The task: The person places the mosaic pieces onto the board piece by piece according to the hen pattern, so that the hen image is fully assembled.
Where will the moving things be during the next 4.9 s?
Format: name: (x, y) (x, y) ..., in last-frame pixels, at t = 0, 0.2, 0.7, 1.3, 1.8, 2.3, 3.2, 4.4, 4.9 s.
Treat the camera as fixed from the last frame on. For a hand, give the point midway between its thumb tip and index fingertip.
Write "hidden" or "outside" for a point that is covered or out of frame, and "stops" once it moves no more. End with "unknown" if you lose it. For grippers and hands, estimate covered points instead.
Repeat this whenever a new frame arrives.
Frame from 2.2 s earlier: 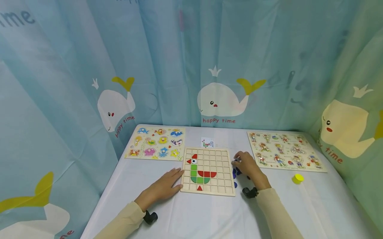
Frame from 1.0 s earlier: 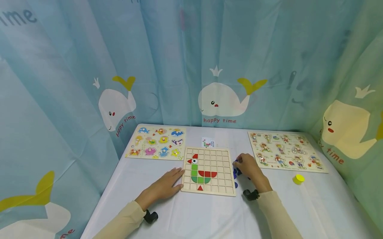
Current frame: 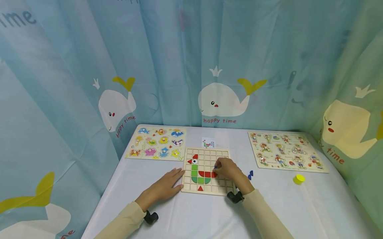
blue semicircle mosaic piece: (251, 173) (251, 173) (251, 173) (251, 173) (251, 173) (251, 173) hidden (249, 167) (247, 166)
right hand: (222, 170) (222, 170) (221, 169) (220, 169) (222, 169) (222, 170) (246, 166) (257, 169) (253, 168)

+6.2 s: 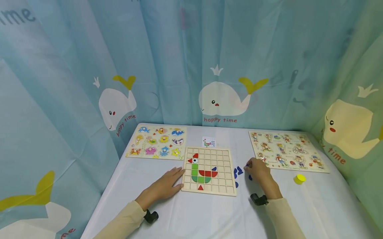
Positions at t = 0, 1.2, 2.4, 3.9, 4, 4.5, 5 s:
blue semicircle mosaic piece: (247, 167) (223, 162) (220, 163) stops
right hand: (255, 168) (230, 164) (229, 163) (246, 167) stops

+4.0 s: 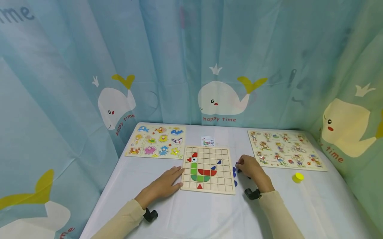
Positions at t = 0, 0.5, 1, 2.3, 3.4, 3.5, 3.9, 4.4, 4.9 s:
blue semicircle mosaic piece: (238, 163) (240, 163) (238, 164) (220, 168) stops
right hand: (246, 166) (245, 165) (246, 164) (228, 169) (242, 165) (248, 167) (257, 176) stops

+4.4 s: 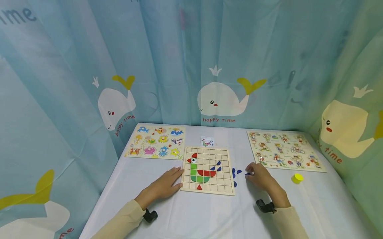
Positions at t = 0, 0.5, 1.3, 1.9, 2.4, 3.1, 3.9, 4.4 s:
blue semicircle mosaic piece: (248, 174) (247, 174) (233, 171) (222, 173) (220, 176) stops
right hand: (255, 175) (256, 175) (240, 172) (227, 176) (228, 176) (245, 172) (248, 172) (252, 169)

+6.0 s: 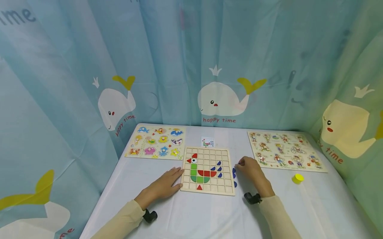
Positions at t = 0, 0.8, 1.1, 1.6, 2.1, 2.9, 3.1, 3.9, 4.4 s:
blue semicircle mosaic piece: (237, 165) (226, 162) stops
blue semicircle mosaic piece: (234, 171) (234, 171) (234, 171) (234, 171) (237, 171) (239, 167) (238, 168) (227, 169) (226, 170)
right hand: (246, 166) (233, 164) (234, 163) (238, 164) (245, 168) (246, 170) (246, 169) (235, 169) (234, 170)

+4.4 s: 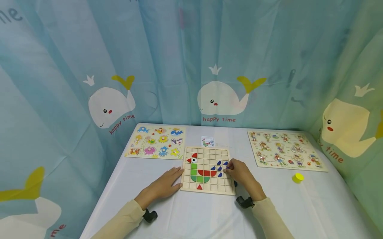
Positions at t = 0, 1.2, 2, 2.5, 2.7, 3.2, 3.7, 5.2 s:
blue semicircle mosaic piece: (234, 175) (234, 175) (240, 172) (241, 171) (239, 170) (228, 174) stops
right hand: (234, 170) (245, 170) (247, 175) (248, 174) (245, 173) (235, 177) (235, 176) (247, 186)

